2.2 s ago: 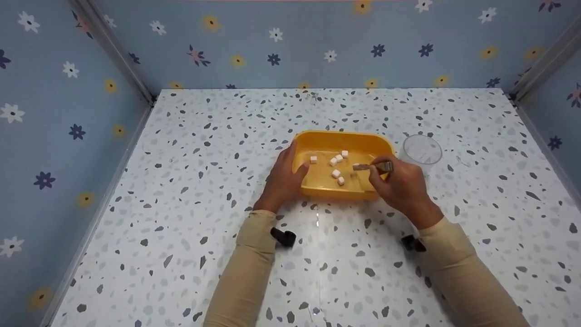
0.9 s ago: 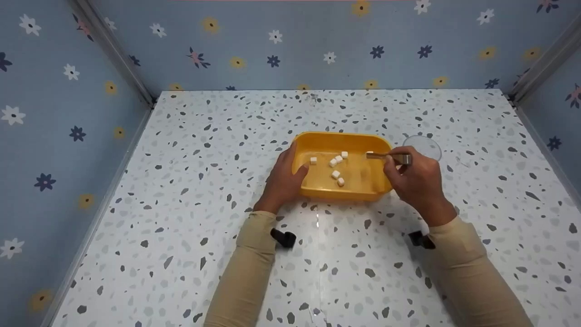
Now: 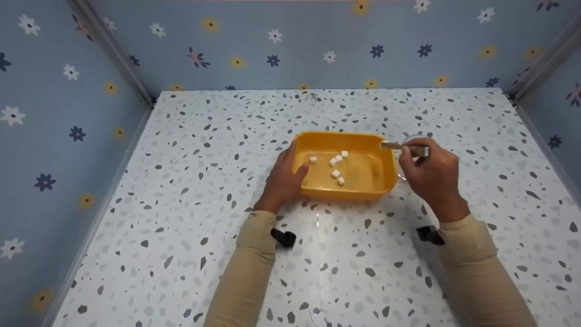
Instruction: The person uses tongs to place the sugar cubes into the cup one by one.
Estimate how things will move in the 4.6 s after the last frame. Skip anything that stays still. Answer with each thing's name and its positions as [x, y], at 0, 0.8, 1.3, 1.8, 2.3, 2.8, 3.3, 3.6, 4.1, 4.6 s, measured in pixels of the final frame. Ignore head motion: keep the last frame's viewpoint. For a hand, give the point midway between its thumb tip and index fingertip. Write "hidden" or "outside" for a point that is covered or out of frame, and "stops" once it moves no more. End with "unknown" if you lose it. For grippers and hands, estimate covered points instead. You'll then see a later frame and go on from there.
metal tongs: [405, 148] [424, 141] [434, 139] [438, 139] [435, 141] [431, 144] stops
white sugar cube: [385, 143] [402, 136] [411, 135] [414, 137] [413, 141] [411, 148] hidden hidden hidden hidden
right hand: [399, 143] [419, 135] [431, 133] [435, 133] [433, 134] [429, 138] [422, 141] stops

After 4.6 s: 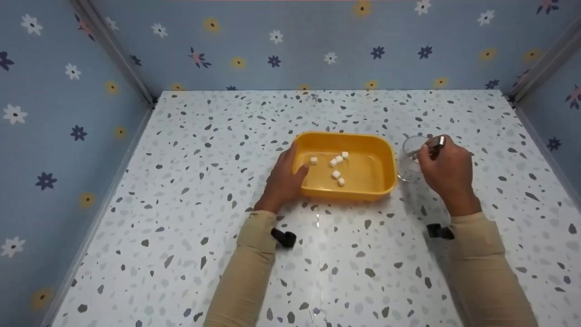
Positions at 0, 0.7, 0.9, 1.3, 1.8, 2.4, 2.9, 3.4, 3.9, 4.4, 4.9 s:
metal tongs: [428, 146] [428, 146] [428, 146] [432, 144] [436, 142] [433, 141] [428, 141] [422, 143] [421, 143] [421, 142] [411, 146]
right hand: [421, 143] [421, 141] [422, 141] [428, 141] [434, 138] [432, 135] [425, 137] [418, 138] [419, 138] [418, 138] [409, 141]

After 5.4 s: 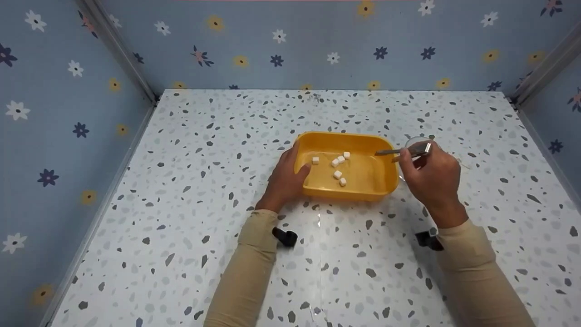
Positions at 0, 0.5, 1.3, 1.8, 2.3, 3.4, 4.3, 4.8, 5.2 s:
metal tongs: [405, 151] [397, 155] [385, 160] [378, 164] [374, 167] [364, 173] [360, 177] stops
right hand: [402, 146] [394, 150] [380, 157] [374, 160] [369, 162] [359, 170] [354, 173] stops

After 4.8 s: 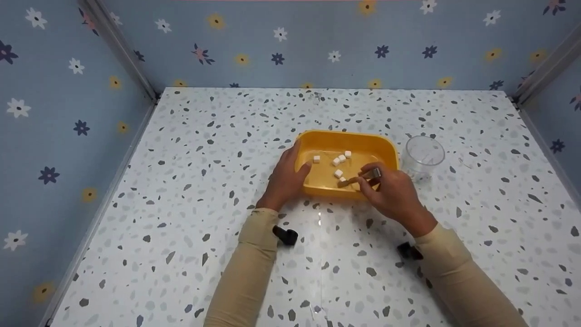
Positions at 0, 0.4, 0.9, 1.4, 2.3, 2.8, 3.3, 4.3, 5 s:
metal tongs: [360, 178] [360, 178] [360, 178] [361, 177] [365, 176] [370, 172] [378, 169] [412, 155] [430, 150]
white sugar cube: [342, 180] [343, 180] [344, 179] [346, 177] [349, 175] [353, 172] [358, 169] hidden hidden
right hand: [354, 173] [354, 173] [354, 176] [354, 175] [359, 172] [365, 167] [373, 164] [408, 148] [428, 143]

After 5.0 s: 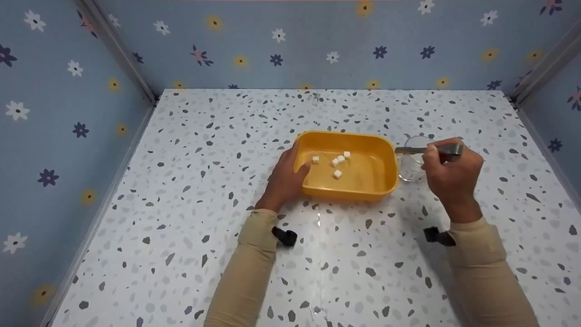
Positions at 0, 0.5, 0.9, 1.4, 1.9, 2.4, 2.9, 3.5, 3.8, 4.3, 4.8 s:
metal tongs: [428, 150] [440, 146] [447, 144] [445, 146] [441, 147] [438, 148] [437, 149] [435, 150] [436, 149] stops
right hand: [426, 143] [439, 140] [446, 138] [444, 140] [439, 140] [436, 142] [435, 142] [431, 144] [435, 142] stops

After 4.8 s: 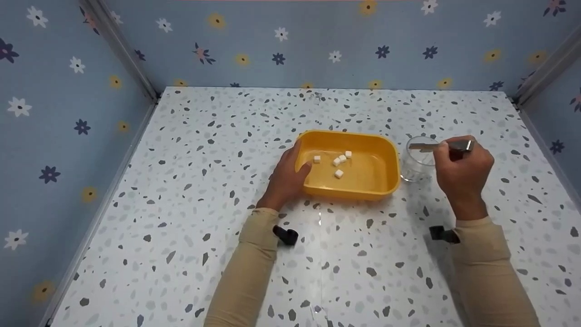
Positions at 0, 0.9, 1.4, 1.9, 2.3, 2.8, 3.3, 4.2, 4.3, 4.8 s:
metal tongs: [440, 146] [417, 152] [400, 158] [386, 163] [376, 165] [368, 169] [359, 175] stops
right hand: [440, 141] [414, 146] [397, 153] [383, 159] [372, 161] [362, 166] [355, 172] stops

